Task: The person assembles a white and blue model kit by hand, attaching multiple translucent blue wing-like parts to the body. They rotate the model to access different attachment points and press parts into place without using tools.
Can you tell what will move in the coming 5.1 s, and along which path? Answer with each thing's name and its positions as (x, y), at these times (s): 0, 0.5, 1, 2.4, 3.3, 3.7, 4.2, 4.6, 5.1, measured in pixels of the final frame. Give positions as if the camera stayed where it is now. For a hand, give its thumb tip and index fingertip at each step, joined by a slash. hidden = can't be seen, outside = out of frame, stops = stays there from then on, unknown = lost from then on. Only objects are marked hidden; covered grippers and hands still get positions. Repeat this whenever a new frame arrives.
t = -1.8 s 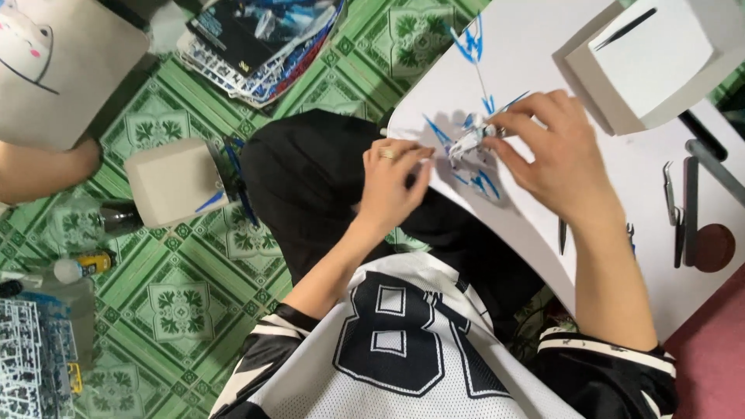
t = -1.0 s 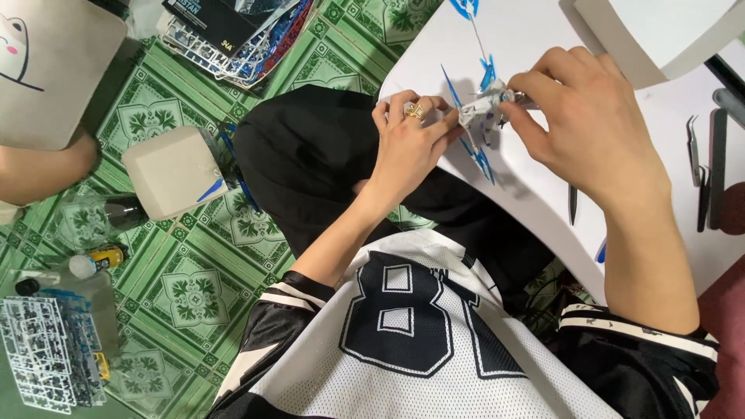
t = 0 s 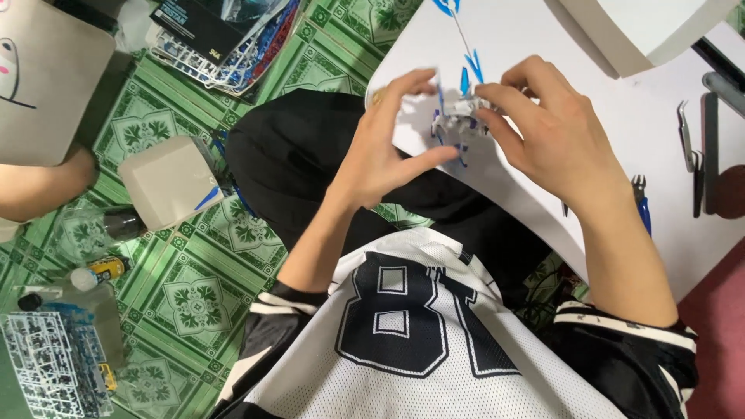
white and blue robot model: (461, 114) (465, 107) (485, 88) (510, 111) (527, 117) (525, 117) (519, 119) (516, 128) (515, 132)
blue and white pronged wing piece: (452, 144) (404, 139) stops
left hand: (457, 160)/(433, 71) (475, 131)/(469, 90) (479, 110)/(468, 69) (543, 126)/(478, 136) (500, 142)/(506, 111) (496, 139)/(504, 99) (499, 139)/(500, 104) (497, 148)/(485, 134) (496, 151)/(484, 136)
right hand: (485, 111)/(482, 94) (487, 106)/(486, 89) (491, 145)/(489, 123) (496, 144)/(508, 133) (519, 138)/(529, 142) (517, 146)/(523, 139) (517, 152)/(524, 131) (509, 150)/(533, 126) (550, 138)/(597, 114)

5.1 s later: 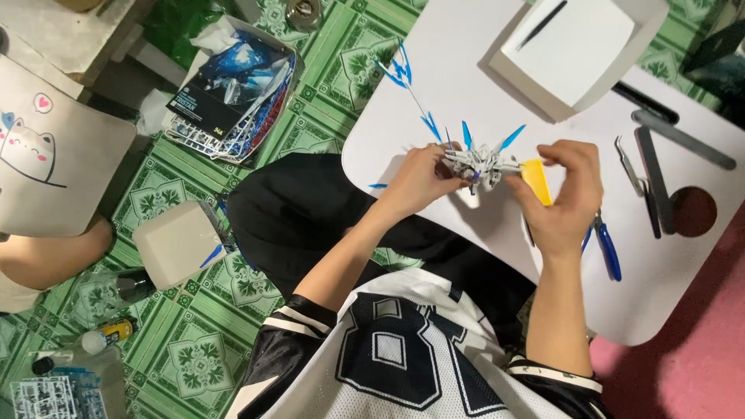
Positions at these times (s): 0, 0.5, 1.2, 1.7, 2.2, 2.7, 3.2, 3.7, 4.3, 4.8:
white and blue robot model: (480, 166) (463, 160) (479, 160) (480, 157) (487, 162) (500, 168) (509, 167) (502, 170) (502, 175) (509, 167)
left hand: (465, 184)/(455, 172) (457, 182)/(449, 170) (456, 179)/(454, 164) (457, 166)/(462, 170) (468, 182)/(469, 163) (472, 179)/(473, 160) (463, 183)/(459, 178) (455, 186)/(462, 181) (466, 191)/(467, 180) (470, 184)/(465, 186)
right hand: (504, 170)/(539, 148) (468, 163)/(474, 143) (478, 159)/(491, 144) (484, 163)/(496, 140) (491, 172)/(501, 154) (498, 203)/(507, 193) (484, 180)/(494, 177) (482, 181)/(490, 177) stops

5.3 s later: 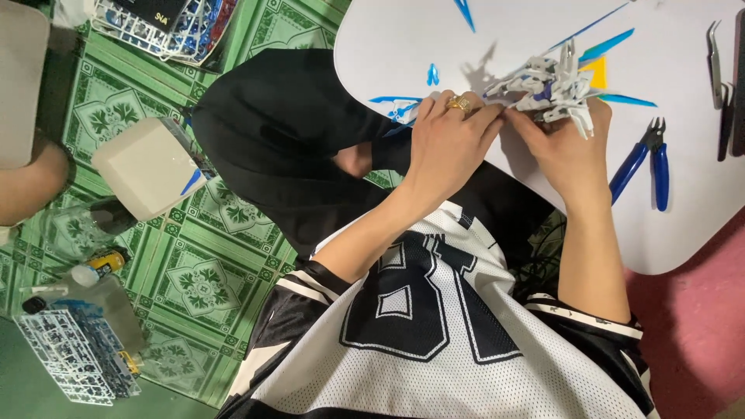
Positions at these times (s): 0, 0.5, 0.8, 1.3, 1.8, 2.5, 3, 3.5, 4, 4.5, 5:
white and blue robot model: (552, 91) (546, 92) (546, 87) (540, 92) (543, 91) (549, 95) (561, 91) (644, 146) (690, 157) (664, 159) (636, 140)
left hand: (496, 117)/(494, 106) (493, 120)/(489, 114) (493, 117)/(483, 109) (484, 101)/(480, 92) (487, 100)/(483, 85) (487, 102)/(483, 90) (481, 99)/(477, 87) (505, 175)/(512, 145) (559, 251)/(557, 228) (548, 239)/(552, 219) (517, 194)/(534, 188)
right hand: (512, 111)/(523, 100) (513, 113)/(527, 102) (514, 113)/(524, 114) (510, 117)/(522, 100) (512, 119)/(523, 105) (510, 119)/(528, 103) (539, 114)/(559, 95) (641, 168)/(623, 132) (655, 181)/(635, 166) (632, 190)/(617, 168) (628, 170)/(610, 144)

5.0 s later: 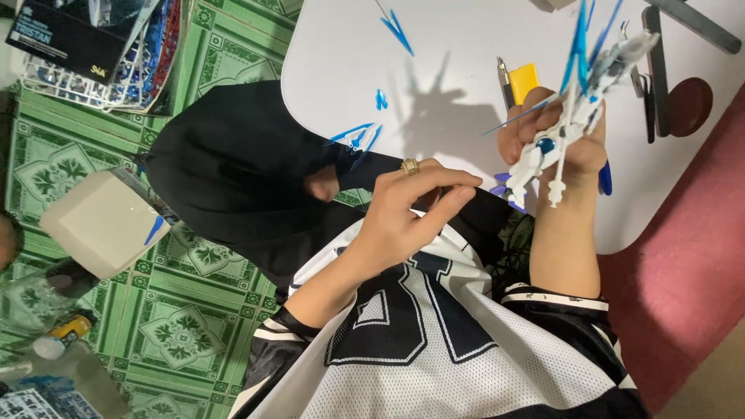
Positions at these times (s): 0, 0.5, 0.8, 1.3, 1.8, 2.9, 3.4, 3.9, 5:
white and blue robot model: (568, 122) (563, 129) (572, 137) (582, 150) (569, 157) (525, 88) (494, 77) (474, 83) (475, 98)
left hand: (464, 190)/(479, 182) (481, 191)/(493, 188) (497, 205)/(509, 204) (515, 226)/(530, 211) (515, 229)/(511, 216) (429, 146)/(428, 129) (440, 137)/(435, 123) (453, 149)/(454, 121) (457, 170)/(453, 132)
right hand: (567, 151)/(547, 130) (560, 156)/(540, 135) (562, 162)/(537, 140) (558, 174)/(548, 158) (565, 185)/(538, 168) (508, 119)/(528, 99) (480, 102)/(494, 87) (469, 103)/(488, 85) (465, 124)/(485, 101)

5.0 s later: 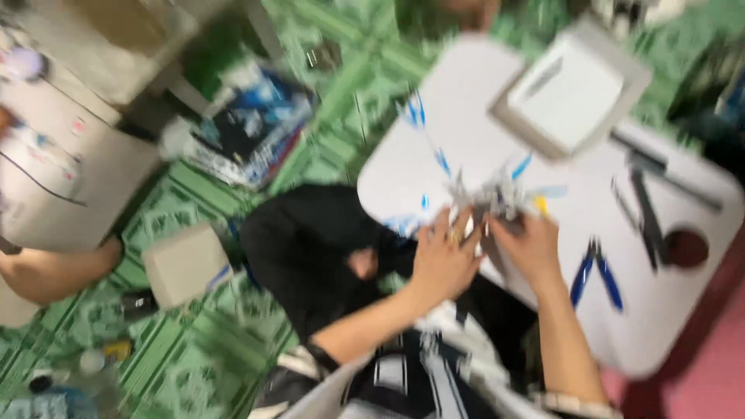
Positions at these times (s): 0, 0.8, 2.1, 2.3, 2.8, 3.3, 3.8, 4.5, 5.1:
white and blue robot model: (498, 200) (517, 202) (508, 186) stops
blue and white pronged wing piece: (403, 225) (403, 225) (424, 219) (418, 223) (423, 236) (425, 239) (441, 236) (443, 213) (433, 214)
small translucent blue part: (424, 201) (424, 201) (455, 199) (453, 208) hidden hidden hidden hidden hidden
left hand: (482, 258)/(481, 226) (497, 254)/(493, 230) (403, 211)/(404, 201) (398, 217)/(401, 209) (414, 231)/(417, 219) (420, 240)/(422, 225) (418, 232)/(419, 228) (430, 207)/(431, 200) (428, 211)/(428, 204)
right hand: (492, 225)/(509, 212) (494, 225)/(529, 235) (443, 198)/(444, 186) (443, 205)/(441, 194) (421, 236)/(426, 241) (430, 240)/(432, 255) (467, 247)/(458, 240) (473, 238)/(460, 230) (581, 199)/(576, 194)

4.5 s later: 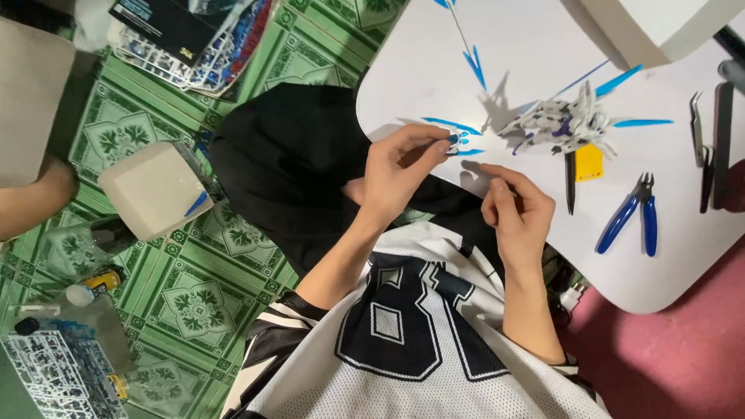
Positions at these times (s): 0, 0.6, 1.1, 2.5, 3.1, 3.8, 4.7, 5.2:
white and blue robot model: (561, 125) (561, 125) (561, 125) (539, 152) (539, 150) (526, 141) (526, 131) (526, 131)
blue and white pronged wing piece: (456, 139) (450, 140) (465, 140) (470, 159) (472, 175) (474, 176) (487, 198) (504, 230)
left hand: (448, 142)/(449, 131) (445, 148)/(445, 138) (465, 143)/(459, 91) (508, 140)/(495, 160) (511, 141)/(507, 162) (469, 193)/(494, 129) (493, 205)/(504, 169) (504, 238)/(514, 213)
right hand: (498, 178)/(482, 169) (650, 126)/(645, 118) (607, 113)/(614, 118) (536, 147)/(555, 127) (530, 141)/(552, 132) (549, 140)/(567, 116) (509, 216)/(509, 213) (509, 232)/(514, 225)

